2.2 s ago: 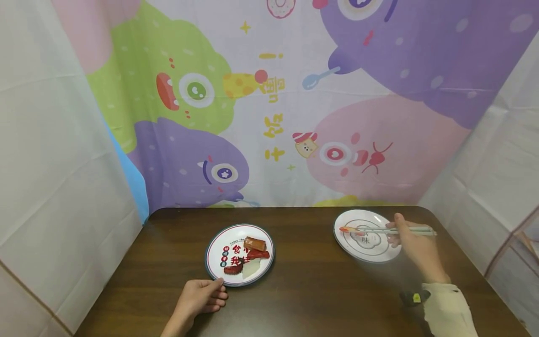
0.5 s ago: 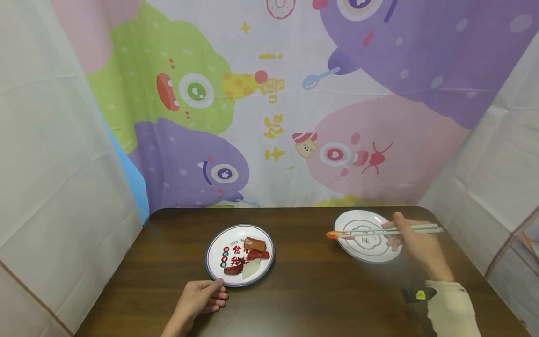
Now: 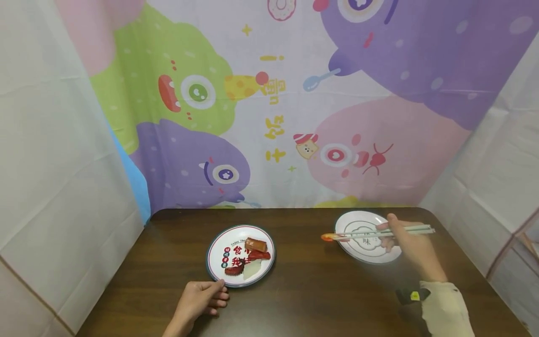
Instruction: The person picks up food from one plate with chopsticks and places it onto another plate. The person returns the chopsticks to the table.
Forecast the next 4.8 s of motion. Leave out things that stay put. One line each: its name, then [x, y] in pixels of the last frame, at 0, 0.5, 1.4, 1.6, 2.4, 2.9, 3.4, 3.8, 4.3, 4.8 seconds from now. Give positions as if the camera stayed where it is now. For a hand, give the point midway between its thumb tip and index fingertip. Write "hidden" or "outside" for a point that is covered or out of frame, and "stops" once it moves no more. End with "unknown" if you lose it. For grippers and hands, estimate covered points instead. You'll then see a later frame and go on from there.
pale green chopsticks: [382, 233] [379, 232] [374, 230] [372, 230] [365, 232] [359, 236] [356, 235] [354, 234] [349, 234] [345, 235]
orange shrimp-like food piece: [329, 238] [327, 237] [322, 236] [320, 236] [315, 239] [311, 243] [308, 243] [305, 242] [301, 242] [297, 244]
right hand: [375, 220] [371, 219] [366, 217] [364, 217] [358, 219] [352, 222] [350, 221] [347, 221] [342, 221] [338, 222]

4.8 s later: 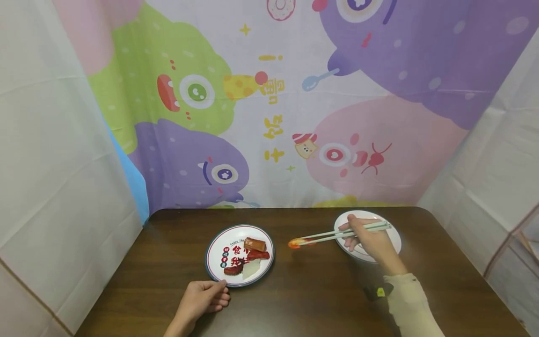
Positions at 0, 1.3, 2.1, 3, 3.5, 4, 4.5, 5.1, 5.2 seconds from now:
pale green chopsticks: [344, 234] [333, 234] [326, 235] [320, 232] [318, 231] [311, 230] [305, 232] stops
orange shrimp-like food piece: [296, 243] [286, 243] [282, 245] [276, 242] [274, 241] [267, 240] [262, 242] stops
right hand: [337, 221] [328, 221] [324, 222] [318, 219] [315, 218] [308, 217] [302, 219] stops

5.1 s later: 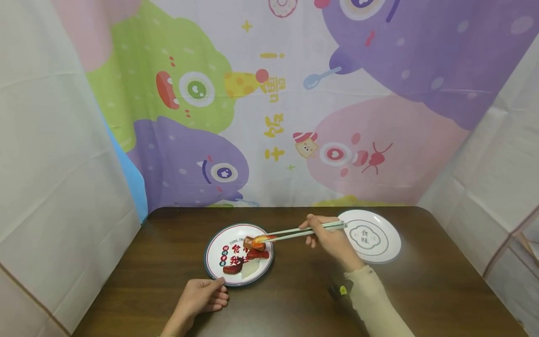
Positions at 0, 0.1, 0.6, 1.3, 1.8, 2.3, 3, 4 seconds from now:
pale green chopsticks: [302, 232] [301, 231] [297, 234] [290, 235] [285, 238] [281, 241] [274, 243] [266, 245]
orange shrimp-like food piece: [259, 242] [258, 242] [255, 244] [249, 246] [245, 248] [243, 250] [239, 252] [233, 253]
right hand: [300, 220] [299, 220] [296, 221] [286, 224] [282, 227] [276, 230] [271, 233] [262, 237]

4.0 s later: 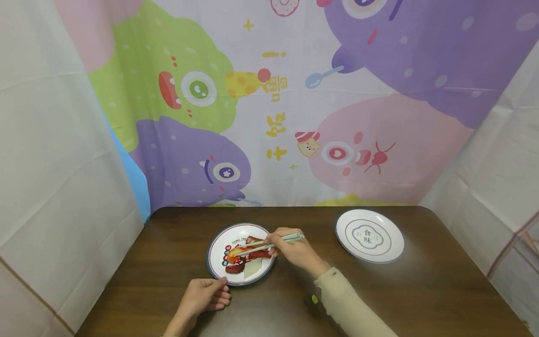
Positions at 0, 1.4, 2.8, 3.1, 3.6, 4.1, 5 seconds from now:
pale green chopsticks: [268, 245] [304, 248] [345, 266] [349, 269] [336, 280] [326, 285] [316, 294]
right hand: [264, 236] [297, 238] [331, 262] [335, 266] [322, 279] [311, 290] [311, 297]

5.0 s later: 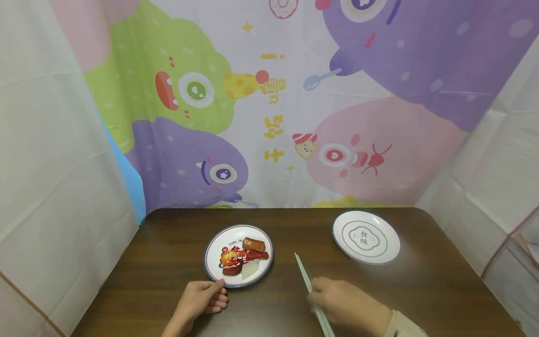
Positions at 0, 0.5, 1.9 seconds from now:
pale green chopsticks: [313, 295] [305, 296] [295, 296]

